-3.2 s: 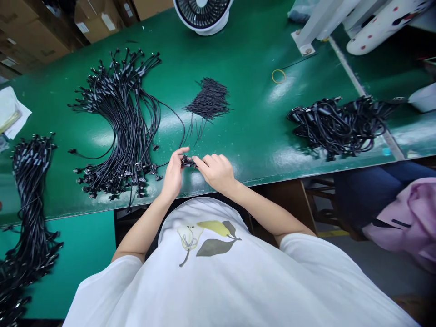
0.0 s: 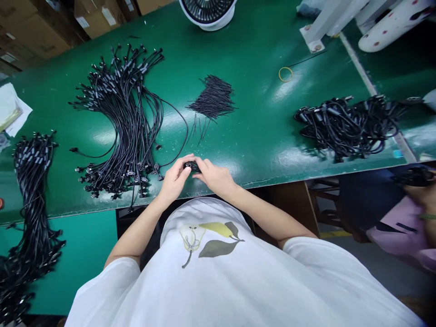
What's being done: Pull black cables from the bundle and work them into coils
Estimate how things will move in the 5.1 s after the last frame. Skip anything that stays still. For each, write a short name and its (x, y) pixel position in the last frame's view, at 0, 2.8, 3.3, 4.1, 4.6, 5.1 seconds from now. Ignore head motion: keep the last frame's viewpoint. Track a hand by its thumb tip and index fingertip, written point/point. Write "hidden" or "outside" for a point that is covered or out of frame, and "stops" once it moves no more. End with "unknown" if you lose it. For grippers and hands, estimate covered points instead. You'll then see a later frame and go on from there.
black cable: hidden hidden hidden (157, 102) (179, 146) (165, 158)

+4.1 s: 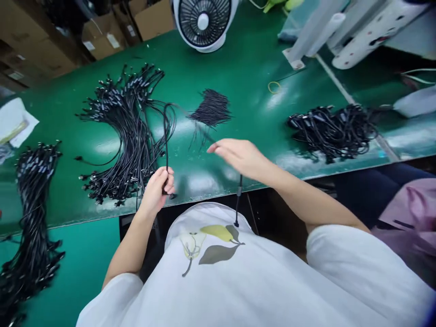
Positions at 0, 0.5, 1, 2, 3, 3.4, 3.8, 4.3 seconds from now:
black cable: (167, 109) (185, 149) (172, 161) (164, 152) (190, 170) (190, 180) (183, 166) (173, 161)
left hand: (171, 170)/(173, 174) (183, 175)/(187, 172) (141, 166)/(148, 166) (151, 159)/(157, 160) (190, 178)/(193, 180) (194, 176)/(196, 184) (186, 164)/(188, 171) (173, 156)/(179, 161)
right hand: (217, 149)/(210, 153) (198, 180)/(199, 179) (220, 160)/(216, 156) (205, 176)/(205, 179) (181, 151)/(185, 157) (181, 149)/(185, 155) (187, 157)/(188, 150) (184, 170)/(180, 172)

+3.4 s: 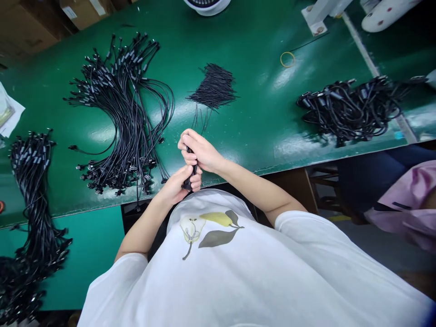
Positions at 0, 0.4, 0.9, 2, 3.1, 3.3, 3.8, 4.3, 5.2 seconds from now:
black cable: (191, 169) (183, 154) (172, 149) (200, 177) (183, 150) (182, 154) (189, 148) (188, 171) (179, 166)
black twist tie: hidden hidden hidden hidden hidden (227, 106) (185, 152) hidden hidden
left hand: (195, 165)/(197, 173) (186, 152)/(188, 160) (171, 144)/(178, 149) (205, 173)/(204, 182) (184, 152)/(187, 158) (184, 155)/(188, 160) (190, 154)/(193, 157) (197, 166)/(190, 171) (178, 154)/(189, 158)
right hand: (180, 135)/(185, 142) (187, 144)/(187, 136) (184, 158)/(180, 161) (203, 175)/(207, 173) (227, 107)/(228, 105) (233, 104)/(232, 105) (194, 160)/(195, 162) (194, 167)/(196, 165) (183, 164)/(188, 169)

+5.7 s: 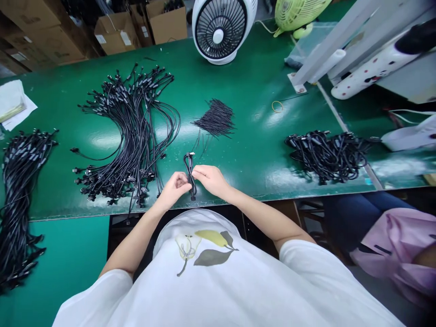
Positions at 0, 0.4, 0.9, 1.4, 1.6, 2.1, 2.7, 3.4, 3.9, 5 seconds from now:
black cable: (191, 176) (191, 182) (189, 172) (204, 167) (224, 164) hidden hidden hidden hidden hidden
black cable: hidden hidden hidden hidden hidden hidden hidden (127, 133) (107, 132) (171, 139)
left hand: (192, 185)/(193, 182) (198, 190)/(195, 169) (202, 183)/(188, 155) (197, 164)/(197, 157) (188, 169)/(185, 161) (169, 182)/(166, 173) (139, 169)/(141, 168) (124, 181)/(135, 182) (123, 190)/(129, 192) (118, 180)/(126, 186)
right hand: (193, 173)/(199, 181) (191, 178)/(197, 187) (195, 177)/(189, 171) (208, 175)/(206, 167) (237, 169)/(234, 166) (322, 153)/(332, 146) (177, 161)/(172, 159) (128, 103)/(136, 104) (100, 92)/(109, 87) (224, 145)/(218, 140)

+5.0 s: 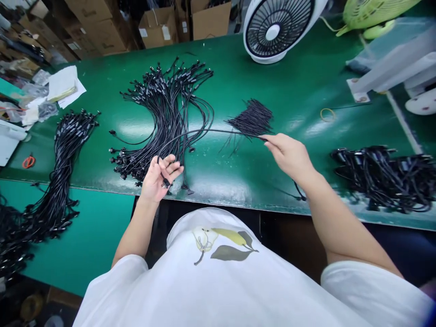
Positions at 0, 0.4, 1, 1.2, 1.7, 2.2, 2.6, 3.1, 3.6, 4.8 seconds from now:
black cable: (211, 131) (206, 160) (202, 167) (197, 163) (193, 153) (208, 170) (214, 172) (209, 169) (219, 180) (232, 174)
left hand: (160, 162)/(162, 169) (205, 174)/(204, 175) (187, 164)/(188, 166) (177, 164)/(180, 166) (165, 159)/(172, 160) (207, 172)/(210, 175) (208, 171)/(208, 184) (201, 164)/(204, 176) (214, 183)/(210, 197) (233, 175)/(229, 188)
right hand: (264, 145)/(256, 139) (217, 182)/(217, 182) (238, 175)/(231, 174) (254, 166)/(248, 167) (251, 162)/(248, 165) (216, 164)/(215, 166) (227, 154)/(220, 162) (217, 163)/(214, 169) (233, 156)/(215, 162) (239, 139)/(232, 155)

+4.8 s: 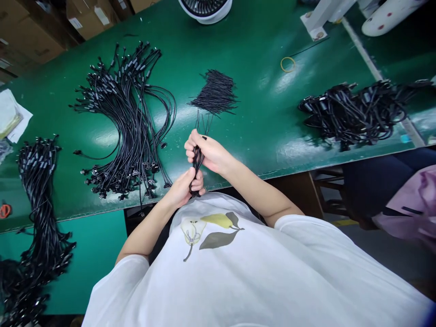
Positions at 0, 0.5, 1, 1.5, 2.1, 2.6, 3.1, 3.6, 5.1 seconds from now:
black cable: (197, 165) (199, 171) (193, 167) (194, 166) (192, 164) (193, 165) (194, 160) (163, 158) (196, 166)
left hand: (198, 167)/(200, 179) (200, 170)/(208, 176) (191, 168)/(193, 170) (186, 177)/(190, 189) (183, 167)/(192, 174) (187, 160)/(202, 172) (198, 162)/(199, 164) (157, 147)/(166, 151) (194, 168)/(197, 175)
right hand: (188, 129)/(193, 146) (190, 132)/(192, 129) (189, 151)/(192, 149) (196, 129)/(200, 137) (188, 142)/(195, 134) (189, 148)/(192, 137) (186, 147)/(190, 136) (182, 171)/(181, 157) (183, 149)/(186, 152)

